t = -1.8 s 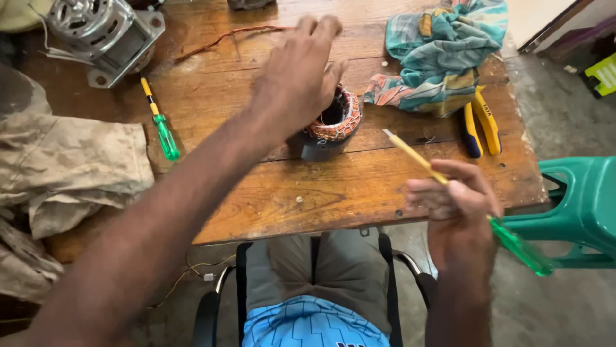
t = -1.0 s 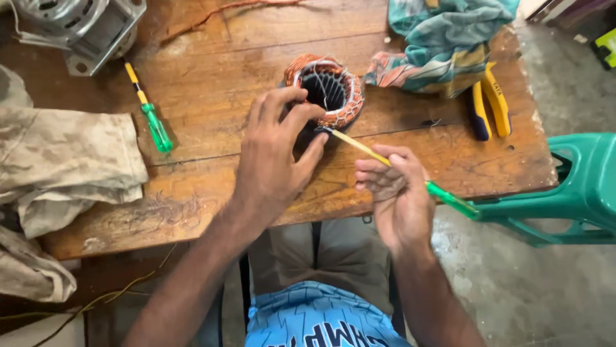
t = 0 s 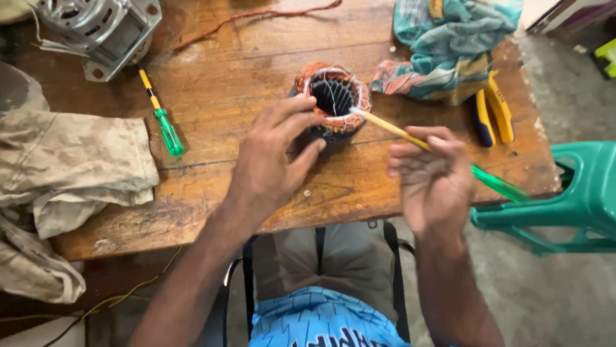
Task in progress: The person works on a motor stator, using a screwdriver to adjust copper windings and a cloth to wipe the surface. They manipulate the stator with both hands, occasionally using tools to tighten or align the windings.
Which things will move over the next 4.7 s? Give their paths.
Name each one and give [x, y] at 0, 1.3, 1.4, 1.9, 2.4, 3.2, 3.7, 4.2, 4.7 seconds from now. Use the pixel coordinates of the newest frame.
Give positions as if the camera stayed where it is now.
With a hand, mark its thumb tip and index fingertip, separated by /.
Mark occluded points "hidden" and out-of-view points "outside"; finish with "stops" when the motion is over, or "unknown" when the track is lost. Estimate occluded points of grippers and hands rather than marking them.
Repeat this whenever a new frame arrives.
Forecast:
motor stator with copper windings: [330, 102] [333, 106] [334, 104] [337, 101] [352, 109] [334, 101] [335, 101] [331, 103] [333, 108]
long yellow-shaft screwdriver with green handle: [441, 154] [406, 140] [418, 125] [515, 175] [475, 137] [395, 82] stops
left hand: [324, 148]/[323, 122] [323, 146]/[320, 118] [319, 149]/[319, 117] [341, 160]/[330, 135] [349, 108]/[344, 107] [345, 142]/[335, 128] [353, 140]/[344, 125] [329, 152]/[334, 143] [356, 240]/[367, 232]
right hand: [434, 144]/[413, 135] [416, 119]/[394, 134] [414, 112]/[393, 131] [517, 166]/[488, 176] [443, 126]/[443, 106] [352, 132]/[358, 119] [370, 116]/[378, 111] [363, 111]/[367, 107] [378, 124]/[379, 114]

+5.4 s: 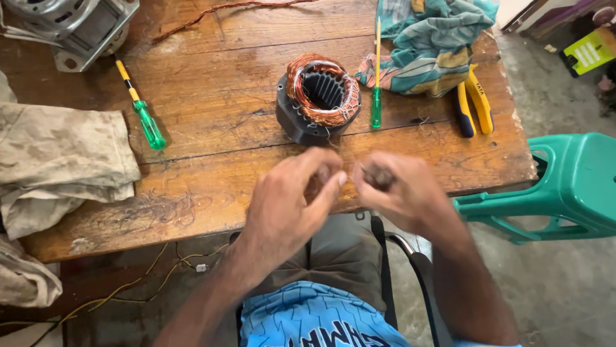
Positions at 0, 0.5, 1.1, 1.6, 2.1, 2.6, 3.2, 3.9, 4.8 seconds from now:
motor stator with copper windings: [319, 98] [328, 91] [337, 111] [333, 121] [333, 121] [333, 106] [333, 111] [334, 95] [327, 91]
white binding thread: hidden hidden hidden hidden [380, 140] [398, 145] [389, 158] stops
left hand: [342, 178]/[338, 166] [341, 122]/[333, 106] [346, 98]/[332, 94] [358, 92]/[321, 122] [385, 234]/[375, 222] [336, 109]/[330, 116] [331, 102]/[321, 93] [330, 117]/[323, 108] [341, 115]/[339, 111]
right hand: [360, 188]/[363, 183] [473, 201]/[475, 182] [414, 190]/[417, 173] [370, 173]/[372, 151] [428, 155]/[405, 156] [477, 184]/[448, 176] [503, 184]/[508, 166] [347, 121]/[357, 119] [392, 165]/[400, 160]

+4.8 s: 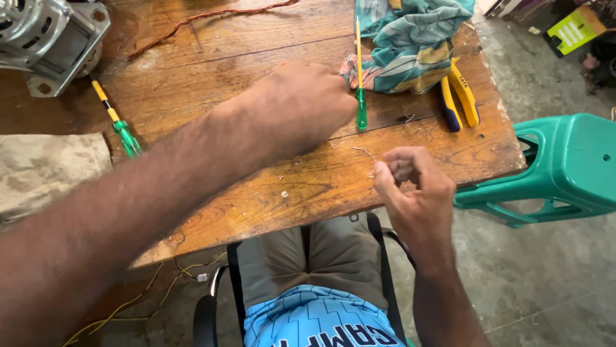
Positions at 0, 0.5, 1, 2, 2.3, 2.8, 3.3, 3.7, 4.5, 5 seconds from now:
motor stator with copper windings: [308, 97] [304, 95] [309, 112] [297, 115] stops
left hand: [324, 120]/[322, 116] [316, 117]/[322, 84] [289, 139]/[300, 118] [300, 160]/[293, 146] [310, 161]/[305, 147] [307, 156]/[297, 146] [305, 155]/[296, 153] [311, 158]/[304, 148] [263, 142]/[255, 137] [308, 161]/[301, 153]
right hand: [380, 166]/[388, 161] [398, 171]/[408, 156] [355, 172]/[360, 151] [320, 188]/[325, 178] [355, 173]/[359, 160] [329, 159]/[328, 122] [325, 154]/[323, 123] [328, 150]/[325, 132] [333, 158]/[324, 131] [328, 159]/[324, 131]

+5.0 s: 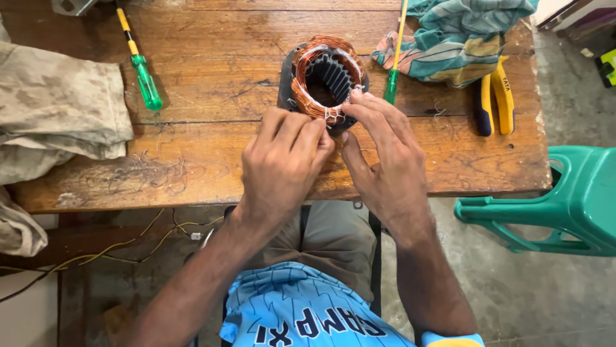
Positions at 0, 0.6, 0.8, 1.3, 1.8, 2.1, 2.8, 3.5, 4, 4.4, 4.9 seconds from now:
long yellow-shaft screwdriver with green handle: [397, 53] [397, 53] [397, 53] [397, 53] [397, 53] [397, 53] [397, 53] [397, 53] [416, 79] [411, 166] [417, 161]
white binding thread: [355, 146] [355, 146] [355, 146] [355, 146] [328, 145] [321, 149] [324, 159] [326, 168] stops
left hand: [324, 134]/[319, 124] [303, 121]/[299, 106] [305, 118]/[301, 105] [305, 141]/[299, 126] [304, 151]/[299, 134] [312, 139]/[313, 113] [314, 130]/[316, 107] [320, 133]/[320, 115] [312, 137]/[311, 105] [313, 137]/[310, 97] [317, 138]/[312, 98]
right hand: [346, 136]/[348, 105] [343, 142]/[342, 108] [321, 140]/[331, 126] [336, 127]/[346, 127] [335, 171]/[333, 160] [326, 172]/[325, 162] [356, 101]/[347, 100] [389, 112]/[394, 97] [444, 119]/[436, 85] [423, 193]/[427, 175] [436, 186]/[433, 148]

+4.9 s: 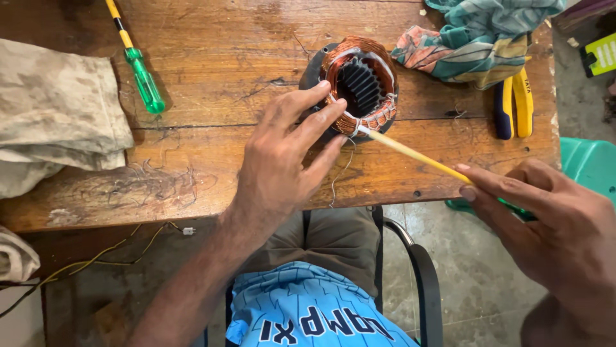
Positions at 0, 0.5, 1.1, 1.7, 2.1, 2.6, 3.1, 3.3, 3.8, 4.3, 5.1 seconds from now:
motor stator with copper windings: [350, 89] [351, 89] [353, 89] [356, 90] [352, 91] [352, 89] [347, 84] [349, 82] [353, 80] [351, 85] [363, 87]
long yellow-shaft screwdriver with green handle: [448, 172] [440, 166] [350, 187] [434, 117] [373, 46] [326, 135] [378, 196] [410, 197] [386, 198] [471, 173] [553, 148]
left hand: [341, 145]/[339, 104] [339, 142]/[337, 100] [340, 141]/[338, 100] [343, 141]/[344, 104] [338, 140]/[333, 84] [363, 143]/[344, 76] [358, 135]/[330, 84] [357, 132]/[330, 82] [362, 132]/[333, 81] [358, 134]/[332, 85] [377, 130]/[365, 99]
right hand: [466, 197]/[465, 158] [452, 182]/[441, 173] [340, 206]/[336, 225] [474, 77]/[466, 88] outside [181, 179]/[190, 148] [348, 285]/[371, 270] [406, 251]/[404, 243] [339, 254]/[348, 256] unknown

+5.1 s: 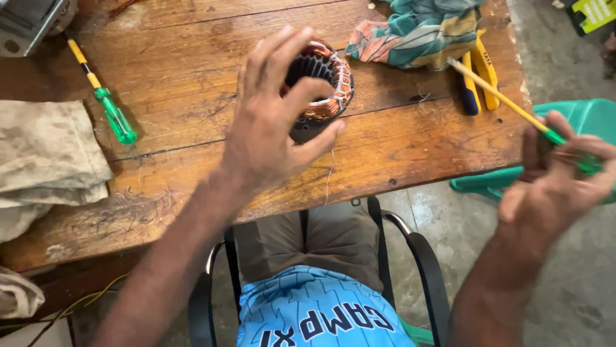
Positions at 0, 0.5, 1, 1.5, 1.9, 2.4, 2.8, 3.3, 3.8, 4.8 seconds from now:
motor stator with copper windings: [316, 87] [306, 77] [314, 76] [309, 64] [312, 79] [306, 78] stops
long yellow-shaft screwdriver with green handle: [525, 116] [429, 84] [411, 94] stops
left hand: [337, 126]/[319, 98] [343, 119]/[346, 97] [336, 101]/[334, 92] [331, 110]/[333, 77] [318, 129]/[322, 110] [316, 137]/[324, 115] [313, 136]/[324, 114] [316, 136]/[326, 114] [322, 120]/[327, 101] [325, 109]/[332, 90]
right hand: [573, 136]/[575, 141] [402, 113]/[408, 99] [349, 109]/[351, 93] [349, 118]/[353, 103] [345, 124]/[360, 110] [334, 118]/[362, 89] [371, 85]/[396, 54] [342, 117]/[362, 92] [337, 121]/[352, 98] [356, 79]/[369, 46]

